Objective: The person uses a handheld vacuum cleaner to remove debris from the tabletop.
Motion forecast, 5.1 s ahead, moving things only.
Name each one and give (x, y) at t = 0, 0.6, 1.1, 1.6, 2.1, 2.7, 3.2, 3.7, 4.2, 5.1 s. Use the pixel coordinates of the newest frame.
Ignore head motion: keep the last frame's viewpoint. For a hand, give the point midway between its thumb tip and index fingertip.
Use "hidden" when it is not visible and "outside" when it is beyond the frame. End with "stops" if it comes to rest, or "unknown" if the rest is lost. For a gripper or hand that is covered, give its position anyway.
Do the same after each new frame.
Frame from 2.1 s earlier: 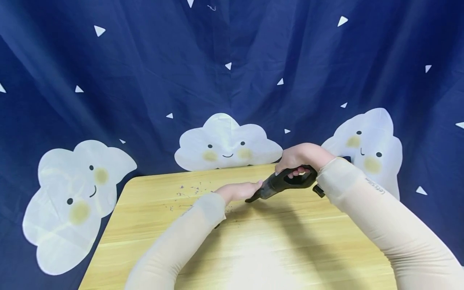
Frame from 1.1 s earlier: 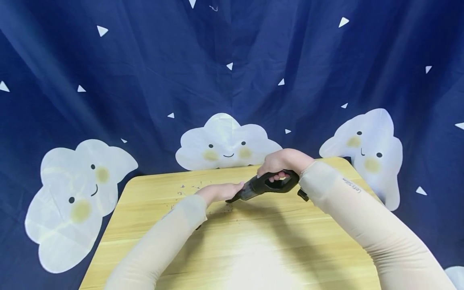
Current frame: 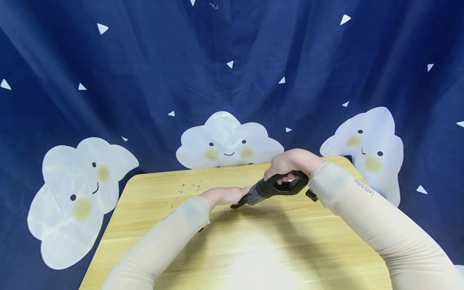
black handheld vacuum cleaner: (268, 188) (260, 190) (261, 190) (267, 189) (271, 192) (265, 195) (270, 191) (276, 193) (286, 191) (288, 187)
left hand: (248, 190) (241, 192) (242, 193) (247, 191) (253, 196) (246, 202) (252, 198) (258, 204) (271, 202) (272, 198)
right hand: (272, 182) (265, 184) (265, 184) (270, 182) (277, 185) (270, 187) (275, 186) (281, 187) (291, 184) (293, 180)

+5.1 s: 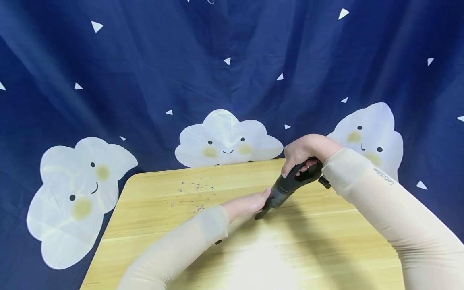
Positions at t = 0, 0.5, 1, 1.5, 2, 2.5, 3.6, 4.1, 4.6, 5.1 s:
black handheld vacuum cleaner: (287, 184) (266, 182) (251, 177) (237, 172) (232, 172) (231, 173) (212, 177) (205, 180) (205, 184) (209, 182)
left hand: (272, 195) (250, 188) (234, 177) (223, 164) (220, 165) (220, 168) (201, 169) (194, 177) (191, 178) (196, 182)
right hand: (292, 177) (271, 174) (256, 171) (241, 167) (236, 168) (235, 167) (216, 171) (208, 175) (206, 177) (212, 176)

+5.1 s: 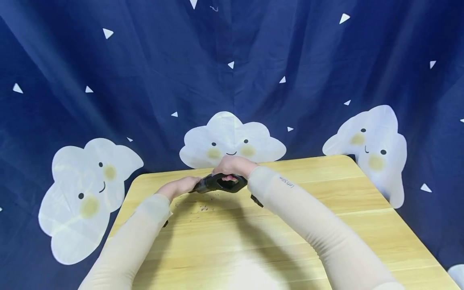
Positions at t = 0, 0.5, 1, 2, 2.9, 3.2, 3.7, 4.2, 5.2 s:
black handheld vacuum cleaner: (212, 183) (218, 180) (226, 176) (217, 180) (199, 192) (200, 193) (204, 190) (200, 194) (214, 184)
left hand: (199, 183) (206, 176) (215, 173) unknown
right hand: (215, 177) (221, 173) (230, 170) (219, 175) (203, 187) (202, 186) (207, 184) (203, 188) (217, 177)

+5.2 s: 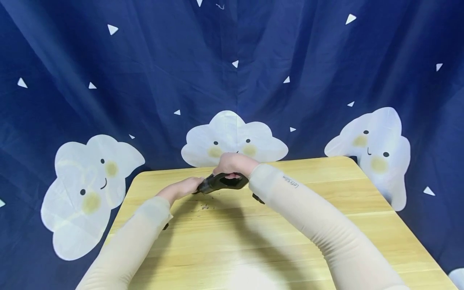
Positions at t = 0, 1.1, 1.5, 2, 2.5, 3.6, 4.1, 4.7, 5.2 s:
black handheld vacuum cleaner: (215, 183) (228, 178) (225, 183) (221, 190) (223, 193) (232, 179) (237, 174) (241, 176) (248, 178)
left hand: (203, 183) (216, 178) (208, 187) (205, 194) (208, 198) (219, 181) (226, 173) (227, 179) (235, 181)
right hand: (219, 176) (232, 171) (228, 177) (224, 183) (226, 185) (235, 173) (241, 167) (247, 170) (252, 171)

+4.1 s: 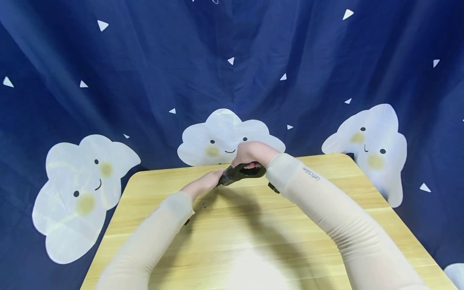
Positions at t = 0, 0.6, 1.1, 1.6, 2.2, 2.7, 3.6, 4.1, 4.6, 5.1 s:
black handheld vacuum cleaner: (234, 173) (239, 175) (245, 177) (244, 177) (236, 181) (228, 186) (231, 187) (236, 184) (244, 183) (240, 174)
left hand: (223, 172) (224, 178) (233, 180) (231, 180) (220, 183) (212, 190) (214, 193) (218, 192) (228, 190) (228, 171)
right hand: (238, 166) (244, 169) (249, 170) (248, 171) (239, 175) (232, 179) (234, 180) (239, 178) (247, 175) (244, 167)

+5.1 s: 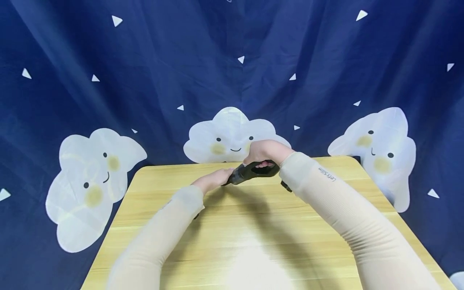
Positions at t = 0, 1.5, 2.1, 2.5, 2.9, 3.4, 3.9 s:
black handheld vacuum cleaner: (246, 172) (250, 181) (250, 183) (251, 184) (252, 185) (251, 188) (253, 189)
left hand: (233, 169) (231, 187) (229, 186) (230, 187) (230, 181) (231, 186) (233, 187)
right hand: (250, 165) (259, 177) (259, 180) (260, 181) (264, 183) (268, 188) (271, 189)

